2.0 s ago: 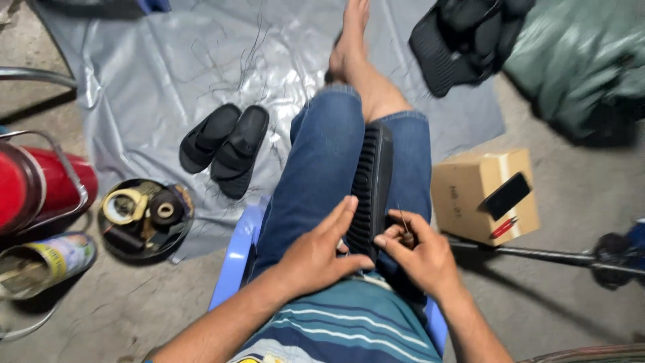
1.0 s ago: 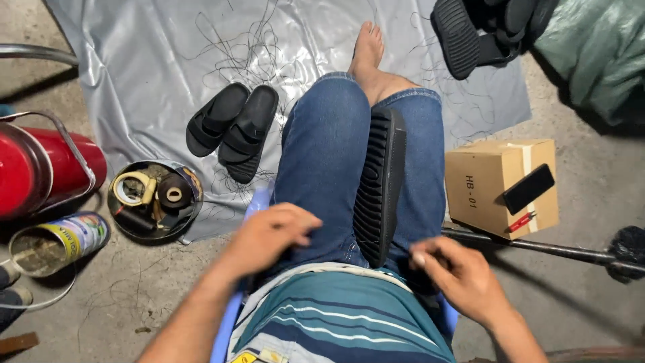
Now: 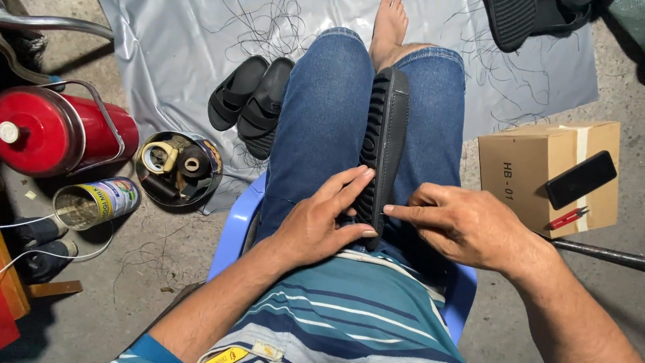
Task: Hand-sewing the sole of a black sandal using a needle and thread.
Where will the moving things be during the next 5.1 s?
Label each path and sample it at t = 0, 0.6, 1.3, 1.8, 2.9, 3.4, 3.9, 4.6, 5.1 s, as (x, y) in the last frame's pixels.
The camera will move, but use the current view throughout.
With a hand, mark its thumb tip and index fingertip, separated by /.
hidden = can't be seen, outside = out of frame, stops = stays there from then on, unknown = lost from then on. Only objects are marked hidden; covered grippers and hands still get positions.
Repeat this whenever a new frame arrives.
sewing needle (awl): (384, 213) (387, 214) (383, 215) (382, 213) (435, 229) (397, 227) (433, 221) (405, 209) (390, 210)
black sewing thread: hidden hidden hidden hidden (406, 213) (383, 225) (386, 218) (431, 172) (424, 177)
left hand: (370, 234)/(369, 171) (372, 235)/(372, 174) (373, 233)/(379, 177) (340, 247)/(347, 245) (390, 225)/(395, 217) (374, 238)/(381, 232) (357, 226)/(366, 202) (351, 224)/(378, 197) (301, 168)/(293, 142)
right hand: (422, 227)/(386, 209) (425, 228)/(387, 210) (400, 223)/(387, 213) (410, 233)/(390, 214) (432, 248)/(419, 202) (394, 233)/(393, 232) (429, 217)/(428, 193) (399, 211)/(398, 203) (427, 227)/(393, 207)

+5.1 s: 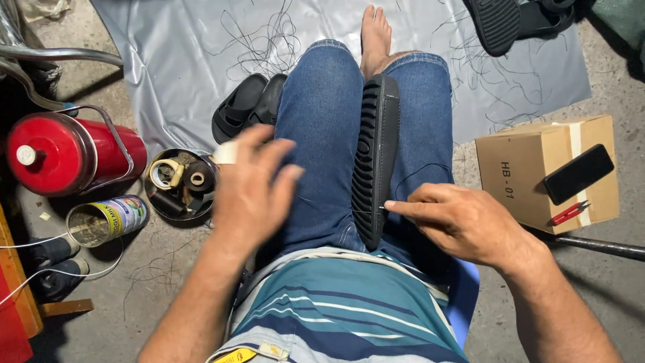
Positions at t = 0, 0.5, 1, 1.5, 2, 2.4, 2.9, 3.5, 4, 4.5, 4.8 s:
sewing needle (awl): (384, 208) (384, 208) (390, 211) hidden hidden hidden (405, 240) (405, 222) outside (409, 228) (407, 225)
black sewing thread: (413, 173) (427, 168) (427, 168) (416, 175) (424, 177) (425, 180) (423, 182) (428, 182) (509, 184) (395, 224) (392, 223)
left hand: (297, 170)/(288, 147) (375, 227)/(375, 171) (383, 228)/(381, 168) (338, 263)/(343, 263) (351, 233)/(391, 202) (395, 235)/(402, 215) (371, 214)/(371, 213) (381, 243)/(383, 237) (367, 237)/(373, 244) (338, 226)/(347, 220) (330, 229)/(342, 203)
right hand: (421, 222)/(387, 204) (418, 224)/(386, 203) (396, 217)/(390, 210) (407, 228)/(388, 213) (409, 237)/(389, 215) (456, 240)/(421, 206) (403, 258)/(408, 249) (400, 228)/(402, 219) outside (417, 228)/(414, 222) (409, 221)/(402, 216)

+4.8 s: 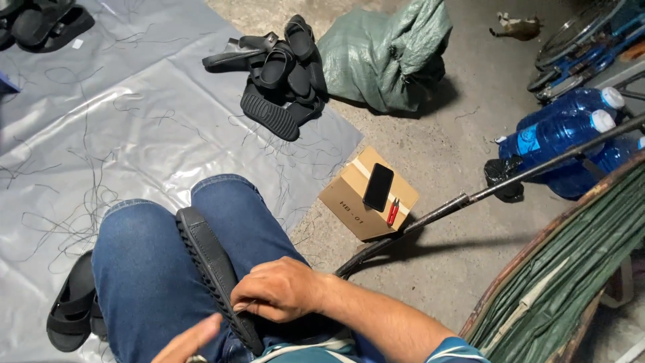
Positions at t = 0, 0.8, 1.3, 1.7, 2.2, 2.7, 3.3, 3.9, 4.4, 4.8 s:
black sandal with ribbed sole: (216, 277) (216, 277) (214, 270) (218, 270) (220, 262) (220, 265) (217, 268) (216, 269) (209, 274) (214, 276)
sewing needle (awl): (243, 309) (240, 304) (235, 308) (237, 308) (229, 309) (239, 307) (234, 309) (233, 311) stops
black sewing thread: (234, 315) (226, 317) hidden hidden hidden hidden hidden hidden hidden (201, 340)
left hand: (216, 356)/(219, 322) (93, 343)/(84, 340) (228, 334)/(198, 285) (233, 332)/(203, 284) (234, 331)/(203, 285) (235, 334)/(206, 286) (230, 335)/(202, 288) outside (202, 353)/(223, 305) (202, 347)/(189, 313)
right hand: (238, 306)/(236, 304) (274, 300)/(240, 296) (269, 297)/(233, 303) (269, 305)/(237, 302) (248, 306)/(232, 304) (264, 303)/(238, 303) (256, 307)/(230, 306) (252, 311)/(225, 312) (263, 312)/(235, 310) (270, 307)/(234, 310)

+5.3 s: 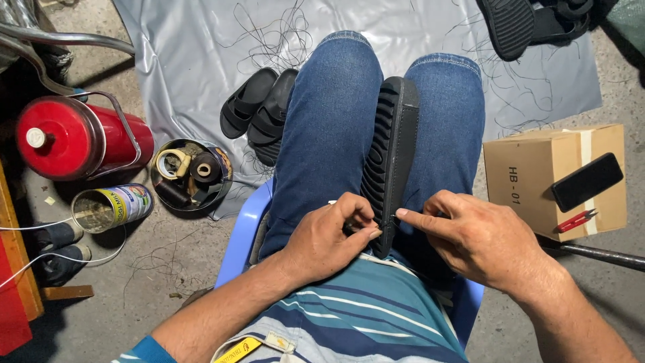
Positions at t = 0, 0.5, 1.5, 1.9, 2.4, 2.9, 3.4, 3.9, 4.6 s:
sewing needle (awl): (395, 216) (388, 214) (435, 228) (456, 234) (405, 224) (436, 231) (418, 213) (401, 214) (396, 213)
black sewing thread: (377, 224) (377, 225) (417, 207) (422, 220) (392, 225) (384, 217) (397, 211) (362, 218) hidden
left hand: (374, 232)/(369, 218) (377, 231)/(366, 224) (381, 228)/(399, 194) (399, 226)/(403, 218) (384, 243)/(392, 239) (356, 228)/(372, 212) (376, 243)/(385, 198) (282, 160)/(269, 159) (381, 233)/(385, 172)
right hand: (432, 235)/(399, 213) (416, 224)/(395, 211) (479, 247)/(449, 200) (442, 253)/(433, 192) (407, 239)/(405, 238) (432, 229)/(428, 205) (410, 213)/(407, 205) (435, 233)/(405, 205) (423, 234)/(399, 207)

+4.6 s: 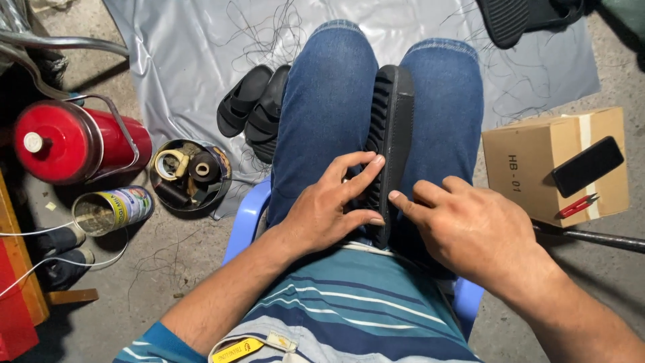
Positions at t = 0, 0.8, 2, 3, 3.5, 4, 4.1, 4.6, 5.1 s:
sewing needle (awl): (392, 201) (387, 200) (417, 202) (427, 197) (422, 200) (395, 196) (395, 195) stops
left hand: (379, 222)/(380, 161) (339, 238)/(342, 237) (391, 204)/(396, 196) (366, 270)/(381, 275) (354, 215)/(377, 189) (365, 214)/(373, 161) (376, 222)/(379, 156) (380, 219)/(384, 156) (341, 223)/(343, 221)
right hand: (421, 222)/(396, 196) (412, 217)/(392, 199) (413, 209)/(399, 201) (421, 201)/(417, 189) (415, 204)/(409, 186) (432, 212)/(397, 192) (433, 210)/(398, 191) (419, 211)/(398, 192) (407, 211)/(396, 191)

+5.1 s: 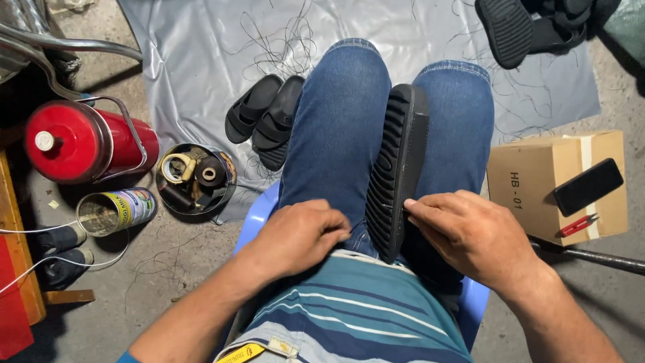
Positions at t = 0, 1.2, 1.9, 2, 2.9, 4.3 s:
sewing needle (awl): (402, 207) (454, 216) (583, 199) (566, 201) (446, 212) (407, 204)
black sewing thread: hidden (427, 211) (414, 221) (409, 220) (361, 225) (303, 186)
left hand: (351, 236)/(353, 233) (409, 212)/(415, 208) (362, 247)/(380, 232) (366, 233)/(383, 197) (362, 259)/(382, 248) (392, 230)/(395, 166)
right hand: (417, 227)/(407, 207) (450, 239)/(443, 185) (621, 152)/(618, 153) (536, 186)/(548, 163) (432, 212)/(430, 209) (443, 220)/(411, 200)

